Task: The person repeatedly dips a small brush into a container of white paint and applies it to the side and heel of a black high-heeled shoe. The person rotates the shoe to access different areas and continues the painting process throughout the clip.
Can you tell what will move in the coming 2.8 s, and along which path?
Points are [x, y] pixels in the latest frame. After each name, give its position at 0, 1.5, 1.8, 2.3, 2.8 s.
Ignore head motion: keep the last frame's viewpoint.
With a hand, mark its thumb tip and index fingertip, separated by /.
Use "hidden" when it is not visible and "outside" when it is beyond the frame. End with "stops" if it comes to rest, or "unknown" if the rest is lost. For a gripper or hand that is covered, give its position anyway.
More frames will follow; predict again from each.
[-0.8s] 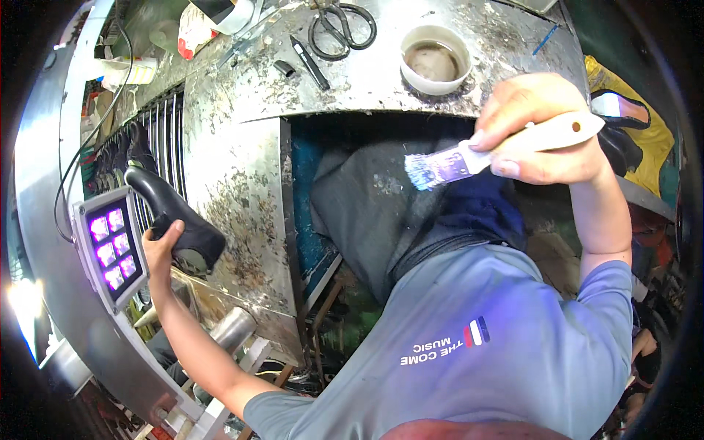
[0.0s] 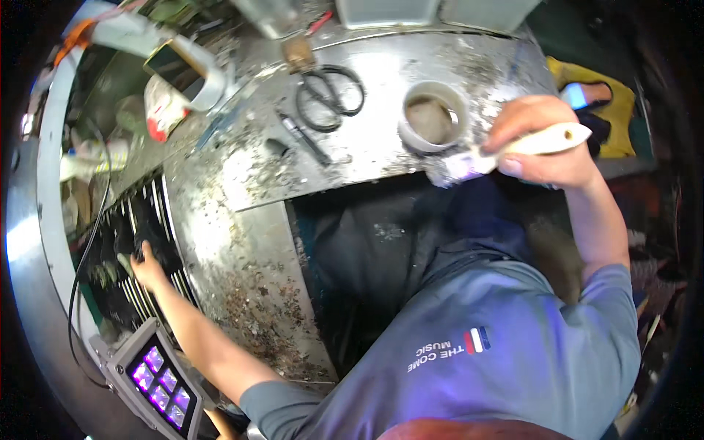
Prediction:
small paintbrush with pale handle: [508, 153] [617, 83] [625, 141] [463, 222] [432, 100]
black high-heeled shoe with pale underside: [585, 96] [594, 78] [594, 187] [386, 319] [374, 329]
left hand: [144, 242]/[130, 253] [370, 303]/[352, 294] [472, 273]/[432, 230] [428, 342]/[392, 304] [369, 370]/[359, 316]
right hand: [505, 172]/[492, 150] [600, 104]/[614, 73] [589, 222]/[616, 132] [451, 288]/[436, 215] [424, 113]/[421, 99]

